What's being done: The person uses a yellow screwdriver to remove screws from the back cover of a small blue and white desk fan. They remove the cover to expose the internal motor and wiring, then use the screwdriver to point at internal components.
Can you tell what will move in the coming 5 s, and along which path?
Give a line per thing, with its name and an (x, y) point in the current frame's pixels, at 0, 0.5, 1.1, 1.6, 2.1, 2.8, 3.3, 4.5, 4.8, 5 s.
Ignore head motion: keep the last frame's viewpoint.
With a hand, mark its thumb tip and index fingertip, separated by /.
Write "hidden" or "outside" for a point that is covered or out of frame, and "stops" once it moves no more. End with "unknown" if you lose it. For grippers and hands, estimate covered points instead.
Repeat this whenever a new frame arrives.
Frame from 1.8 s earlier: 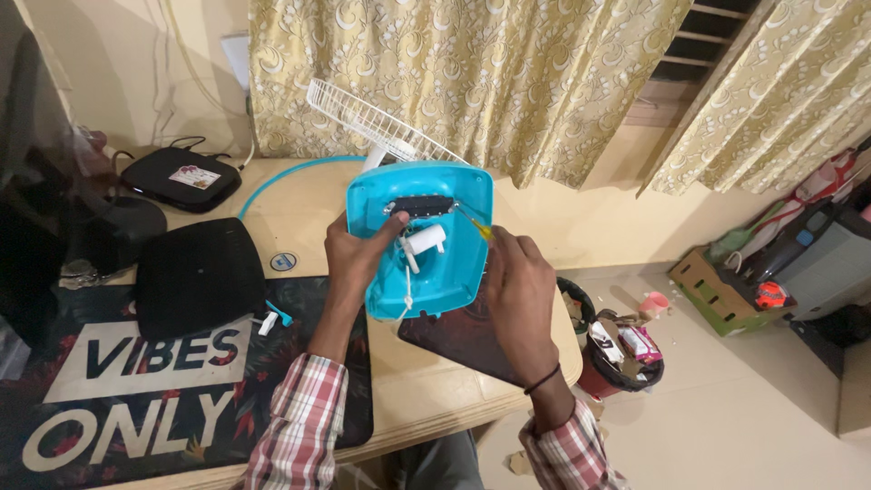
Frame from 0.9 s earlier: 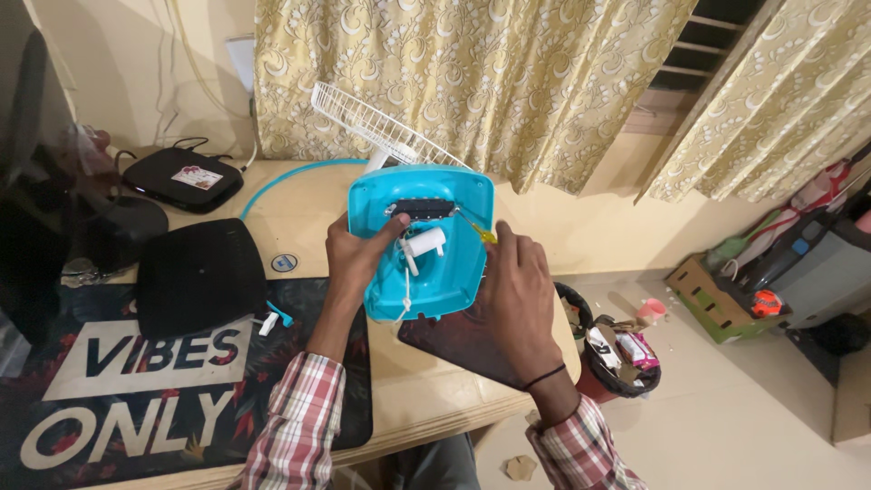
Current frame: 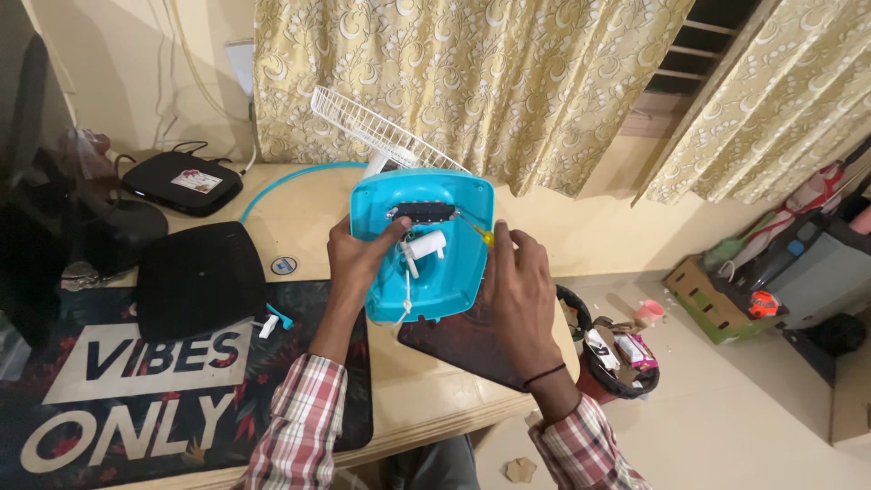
right hand: (492, 255)/(499, 226) (496, 248)/(496, 240) (489, 269)/(481, 238) (491, 254)/(495, 233) (490, 269)/(482, 235) (486, 253)/(484, 240) (488, 265)/(480, 234) (483, 255)/(479, 243) (488, 250)/(483, 236) (489, 258)/(482, 235)

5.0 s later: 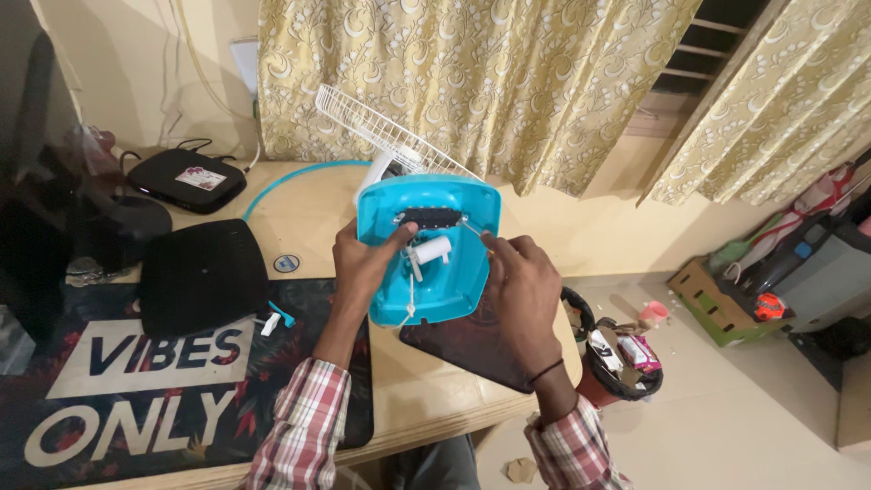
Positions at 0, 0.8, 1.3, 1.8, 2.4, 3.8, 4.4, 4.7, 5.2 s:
yellow screwdriver: (482, 235) (490, 255) (492, 253) (494, 253) (492, 251) (494, 303) hidden hidden hidden
right hand: (494, 258)/(487, 235) (493, 266)/(492, 253) (497, 265)/(493, 246) (491, 275)/(488, 240) (493, 278)/(484, 246) (498, 312)/(506, 305) (498, 240)/(501, 254) (466, 218)/(474, 230) (463, 224)/(471, 232)

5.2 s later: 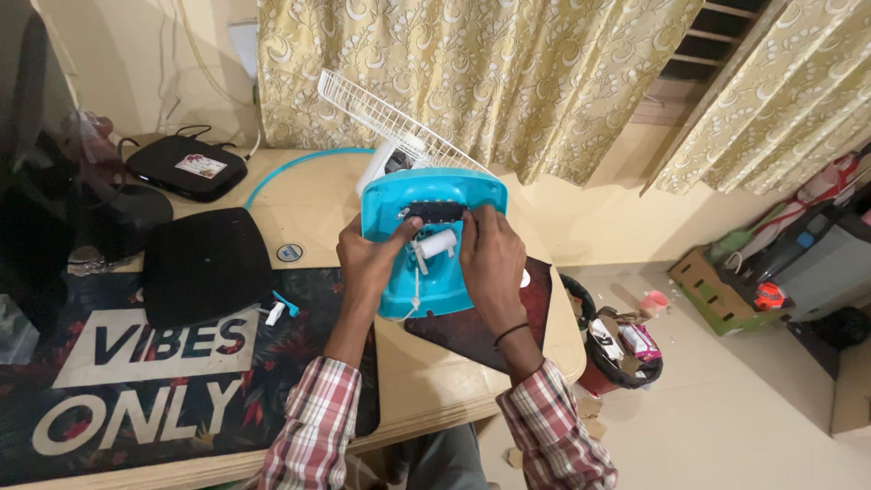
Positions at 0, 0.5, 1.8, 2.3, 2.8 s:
blue and white desk fan: (431, 235) (431, 230) (410, 221) (415, 219) (421, 218)
yellow screwdriver: hidden hidden (494, 318) (494, 318) (512, 312)
left hand: (417, 221)/(402, 215) (416, 216)/(402, 207) (382, 207)/(374, 196) (394, 204)/(383, 194) (402, 204)/(390, 193)
right hand: (467, 215)/(475, 223) (477, 245)/(479, 240) (347, 343)/(345, 330) (504, 314)/(505, 311) (504, 327)/(516, 315)

